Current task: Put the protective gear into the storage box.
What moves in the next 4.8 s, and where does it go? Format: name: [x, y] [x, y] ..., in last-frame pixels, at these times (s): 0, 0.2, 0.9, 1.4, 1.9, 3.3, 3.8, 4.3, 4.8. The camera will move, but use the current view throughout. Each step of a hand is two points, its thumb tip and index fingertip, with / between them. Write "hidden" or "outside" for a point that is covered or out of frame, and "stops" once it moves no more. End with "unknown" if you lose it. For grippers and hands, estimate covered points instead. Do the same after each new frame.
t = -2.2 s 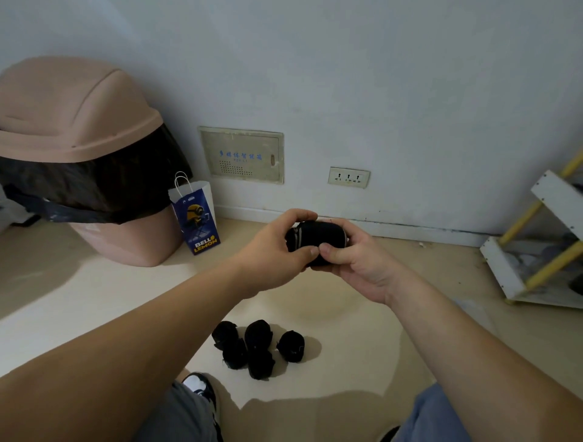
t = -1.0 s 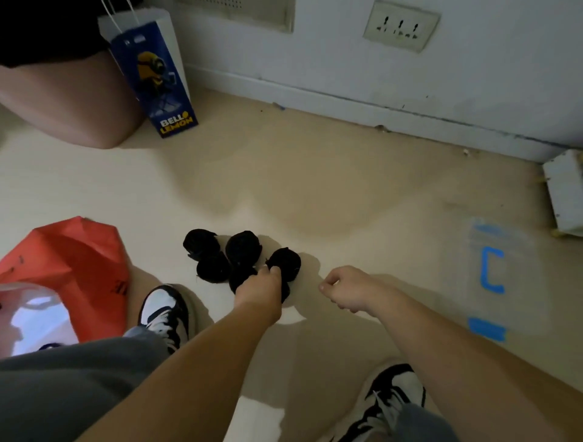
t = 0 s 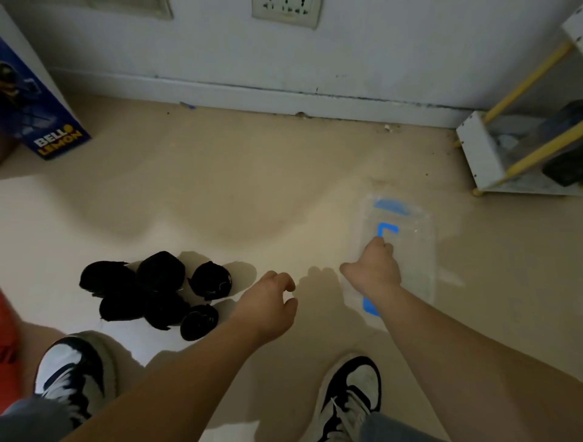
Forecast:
clear storage box with blue latches: [390, 258] [319, 265] [285, 255] [276, 248] [279, 279] [284, 275] [284, 275] [273, 272] [255, 258]
clear lid with blue handle: [394, 251] [326, 253] [288, 245] [282, 232] [282, 267] [287, 266] [284, 265] [276, 261] [301, 222]
left hand: [295, 294]/[293, 282] [301, 315]/[281, 295] [282, 293]/[253, 287] [256, 261]/[247, 257] [235, 301]/[237, 294] [244, 295]/[237, 292] [248, 303]/[243, 300] [259, 323]/[241, 315] [258, 313]/[255, 312]
right hand: [345, 267]/[371, 251] [277, 267]/[299, 252] [318, 260]/[329, 268] [304, 250]/[318, 262] [308, 288]/[319, 292] [271, 257]/[282, 264] [262, 268]/[272, 271] [283, 247]/[284, 261] [308, 203]/[306, 225]

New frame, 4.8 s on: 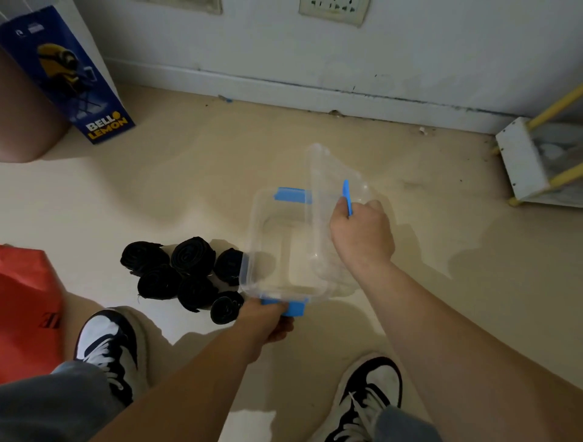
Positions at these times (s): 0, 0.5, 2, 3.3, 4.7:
black rolled wrap: [226, 307] hidden [249, 237] [290, 211] [290, 211]
black rolled wrap: [230, 266] [230, 266] [282, 189] [317, 212] [317, 212]
black rolled wrap: [193, 257] [193, 257] [193, 257] [193, 257] [208, 219]
black rolled wrap: [197, 293] [197, 293] [197, 293] [197, 293] [211, 268]
clear storage box with blue latches: [286, 251] [287, 250] [311, 243] stops
clear lid with blue handle: [341, 217] [362, 268] [375, 270] stops
left hand: [286, 304]/[283, 303] [255, 284]/[243, 272] [231, 218]/[237, 222] [284, 234]/[268, 210] [217, 265]/[199, 261]
right hand: [347, 199]/[341, 221] [371, 255]/[376, 261] [271, 201]/[290, 163] [289, 247]/[287, 224] [204, 234]/[206, 204]

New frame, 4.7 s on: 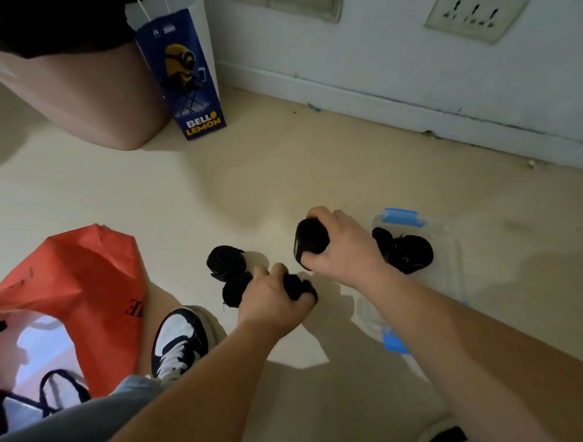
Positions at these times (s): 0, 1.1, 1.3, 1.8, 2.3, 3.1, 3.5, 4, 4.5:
black rolled wrap: [312, 240] [412, 282] [411, 280] [422, 278] [420, 283] stops
black rolled wrap: [297, 288] [395, 289] [398, 278] [387, 275] stops
black rolled wrap: [226, 262] [226, 262] [226, 262] [226, 262] [229, 259] [331, 232] [434, 278] [417, 302] [410, 305]
black rolled wrap: [236, 291] [236, 291] [236, 291] [236, 291] [248, 291] [324, 276] [420, 333] [401, 314] [413, 307]
left hand: [309, 288]/[288, 279] [403, 291]/[403, 263] [386, 281]/[399, 257] [381, 274]/[371, 236] [262, 282]/[231, 243] [338, 263]/[345, 214] [436, 323]/[464, 270] [423, 289]/[419, 280] [415, 318]/[404, 295]
right hand: [304, 254]/[308, 222] [412, 296]/[412, 266] [424, 292]/[419, 270] [384, 298]/[393, 308] [311, 262]/[326, 274] [344, 258]/[338, 213] [440, 318]/[430, 268] [418, 313]/[413, 288] [421, 320]/[422, 283]

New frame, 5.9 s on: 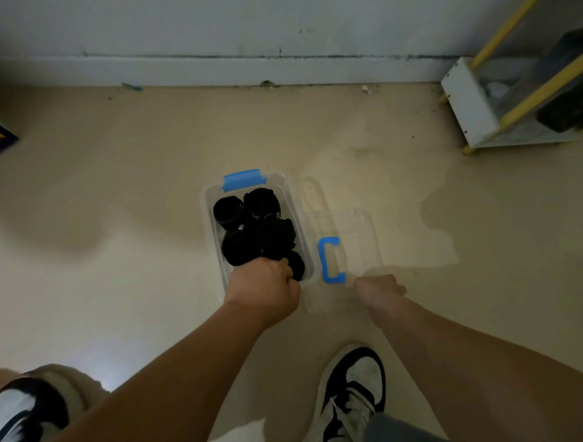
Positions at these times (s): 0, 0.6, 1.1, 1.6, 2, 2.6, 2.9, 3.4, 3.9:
black rolled wrap: [229, 211] [229, 211] [229, 211] [229, 211] [229, 211] [214, 253] [212, 253] [225, 235] [279, 145]
black rolled wrap: [261, 204] [261, 204] [261, 204] [261, 204] [261, 204] [245, 229] [243, 228] [260, 216] [311, 139]
black rolled wrap: [275, 236] [275, 236] [275, 236] [275, 236] [275, 236] [269, 254] [268, 254] [280, 242] [319, 166]
black rolled wrap: [240, 246] [240, 246] [240, 246] [240, 246] [240, 246] [236, 280] [235, 279] [246, 262] [288, 170]
black rolled wrap: [291, 266] [291, 266] [291, 266] [291, 266] [291, 266] [234, 313] [236, 313] [241, 290] [271, 182]
black rolled wrap: hidden [237, 279] [188, 314] [188, 314] [188, 314] [130, 311] [126, 305] [142, 286] [227, 146]
clear storage box with blue latches: [257, 239] [257, 239] [257, 239] [257, 246] [255, 262] [235, 278] [233, 276] [248, 257] [293, 159]
clear lid with blue handle: [342, 260] [336, 202] [261, 224] [257, 232] [255, 252] [236, 267] [234, 267] [248, 247] [293, 152]
left hand: [289, 274]/[289, 277] [276, 282]/[287, 262] [222, 251]/[214, 240] [232, 271]/[201, 249] [202, 286]/[191, 279] [180, 292]/[178, 316] [181, 293]/[176, 317] [206, 280]/[194, 286] [248, 226]/[236, 206]
right hand: [358, 286]/[380, 287] [354, 208]/[371, 212] [298, 217]/[311, 210] [298, 228]/[291, 237] [282, 280]/[287, 289] [272, 231]/[303, 221] [274, 231]/[289, 224] [259, 267]/[267, 298] [277, 194]/[273, 182]

